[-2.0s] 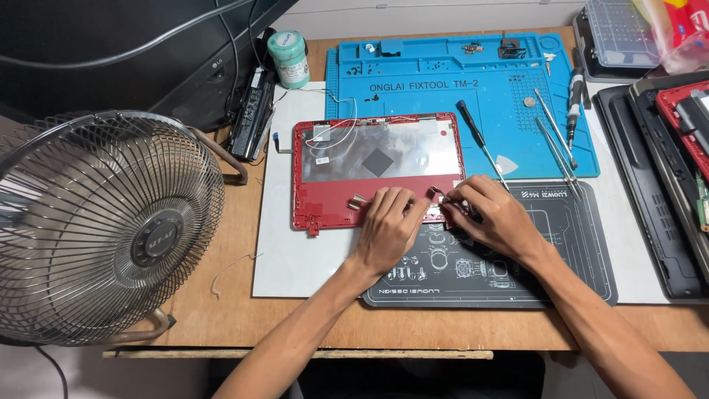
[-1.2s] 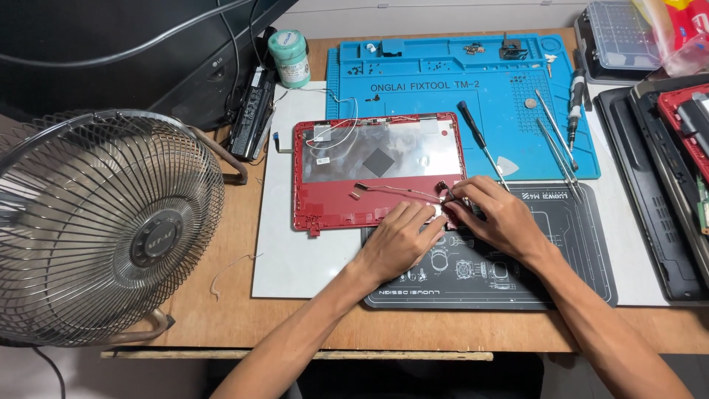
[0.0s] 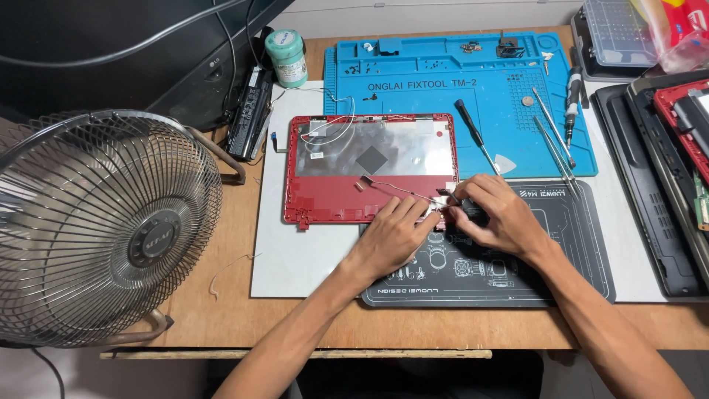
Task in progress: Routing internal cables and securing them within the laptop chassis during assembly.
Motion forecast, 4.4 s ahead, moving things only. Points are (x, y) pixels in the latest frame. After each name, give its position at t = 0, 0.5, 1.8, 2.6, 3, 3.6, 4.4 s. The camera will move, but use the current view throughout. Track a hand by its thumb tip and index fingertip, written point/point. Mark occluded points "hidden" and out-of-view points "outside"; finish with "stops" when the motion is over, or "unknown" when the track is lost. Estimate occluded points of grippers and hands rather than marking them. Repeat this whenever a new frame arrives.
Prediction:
right hand: (453, 209)/(460, 204) (453, 212)/(455, 205) (448, 212)/(446, 204) stops

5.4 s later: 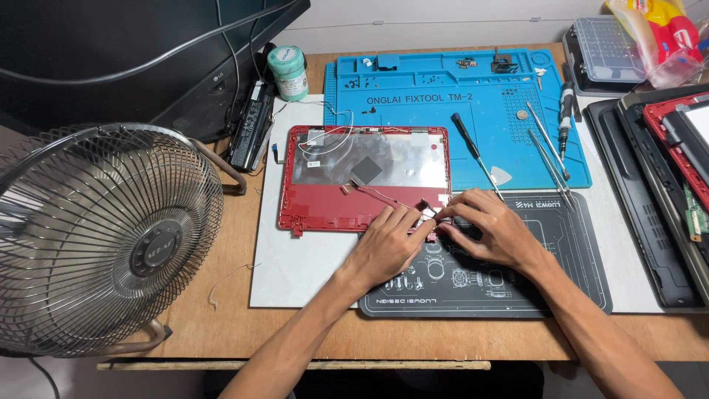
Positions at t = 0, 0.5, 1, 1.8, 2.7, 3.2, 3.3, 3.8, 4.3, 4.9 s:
thin display cable with connectors: (402, 204) (402, 204) (401, 203) (404, 202) (410, 202) (413, 201) (414, 201) (416, 199) (429, 189) (430, 190)
right hand: (442, 227)/(440, 220) (442, 229)/(441, 220) (442, 228)/(439, 220) (445, 226)/(440, 219) (445, 225)/(442, 217) (449, 219)/(446, 214) (449, 220)/(449, 216) (449, 213)/(450, 213) (459, 207)/(462, 206) (463, 203)/(462, 205)

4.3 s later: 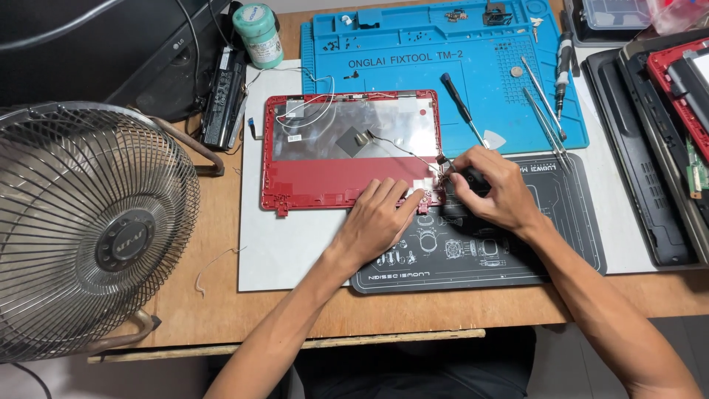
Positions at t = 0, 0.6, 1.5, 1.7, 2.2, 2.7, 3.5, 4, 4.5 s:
thin display cable with connectors: (419, 157) (420, 159) (420, 154) (420, 155) (423, 154) (435, 143) (444, 139) (453, 140) (458, 137)
right hand: (452, 175)/(454, 174) (455, 171)/(454, 174) (443, 185)/(442, 178) (444, 187)/(441, 177) (448, 189)/(444, 181) (450, 182)/(445, 175) (455, 182)/(458, 179) (447, 187)/(451, 178) (454, 181)/(456, 174)

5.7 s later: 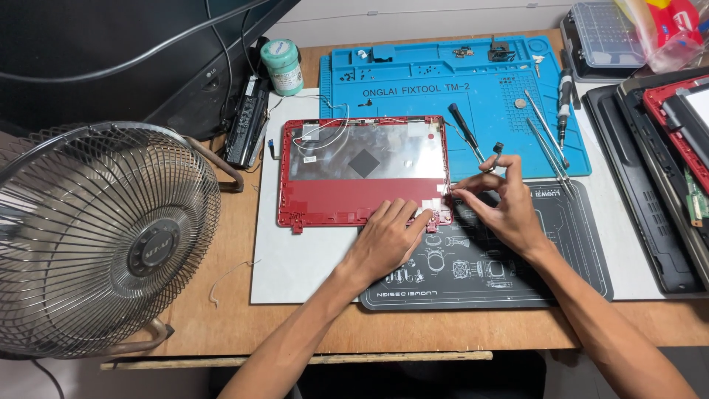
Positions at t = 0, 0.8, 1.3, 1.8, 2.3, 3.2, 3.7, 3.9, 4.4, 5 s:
right hand: (457, 194)/(481, 169) (455, 197)/(475, 168) (454, 195)/(470, 174) (446, 202)/(452, 192) (447, 201)/(447, 191) (452, 195)/(452, 188) (456, 193)/(456, 187) stops

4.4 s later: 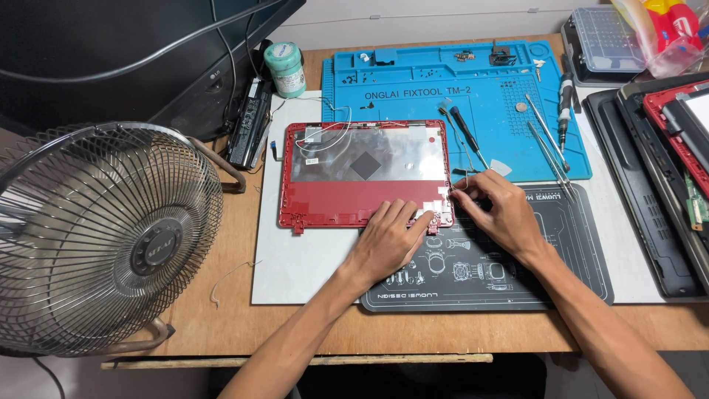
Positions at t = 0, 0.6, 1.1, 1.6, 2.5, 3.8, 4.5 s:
left hand: (423, 228)/(432, 213) (423, 226)/(432, 213) (423, 227)/(430, 215) (421, 230)/(430, 217) (422, 230)/(429, 219) (438, 238)/(434, 216) (439, 239)/(430, 222)

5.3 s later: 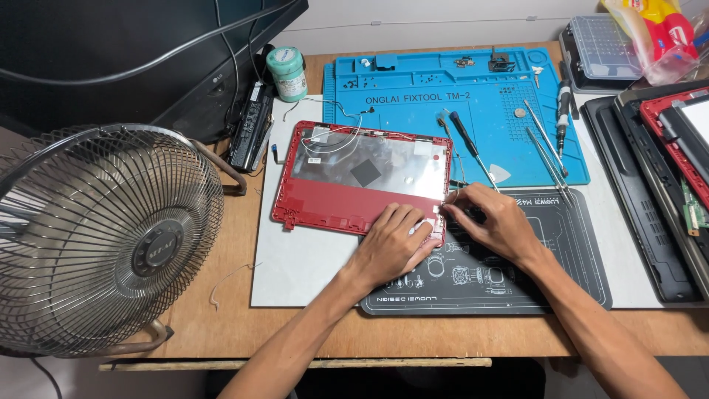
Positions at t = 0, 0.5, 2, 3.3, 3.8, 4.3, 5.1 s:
thin display cable with connectors: (461, 166) (462, 167) (463, 163) (462, 160) (460, 162) (452, 150) (455, 151)
left hand: (438, 239)/(422, 234) (437, 241)/(427, 228) (441, 248)/(439, 219) (442, 248)/(439, 219) (448, 238)/(438, 214) (452, 217)/(435, 214) (449, 217)/(439, 199)
right hand: (449, 211)/(447, 204) (450, 206)/(448, 199) (453, 200)/(452, 194) (455, 195)/(459, 191) (452, 195)/(454, 191) (443, 188)/(453, 191) (451, 197)/(450, 190)

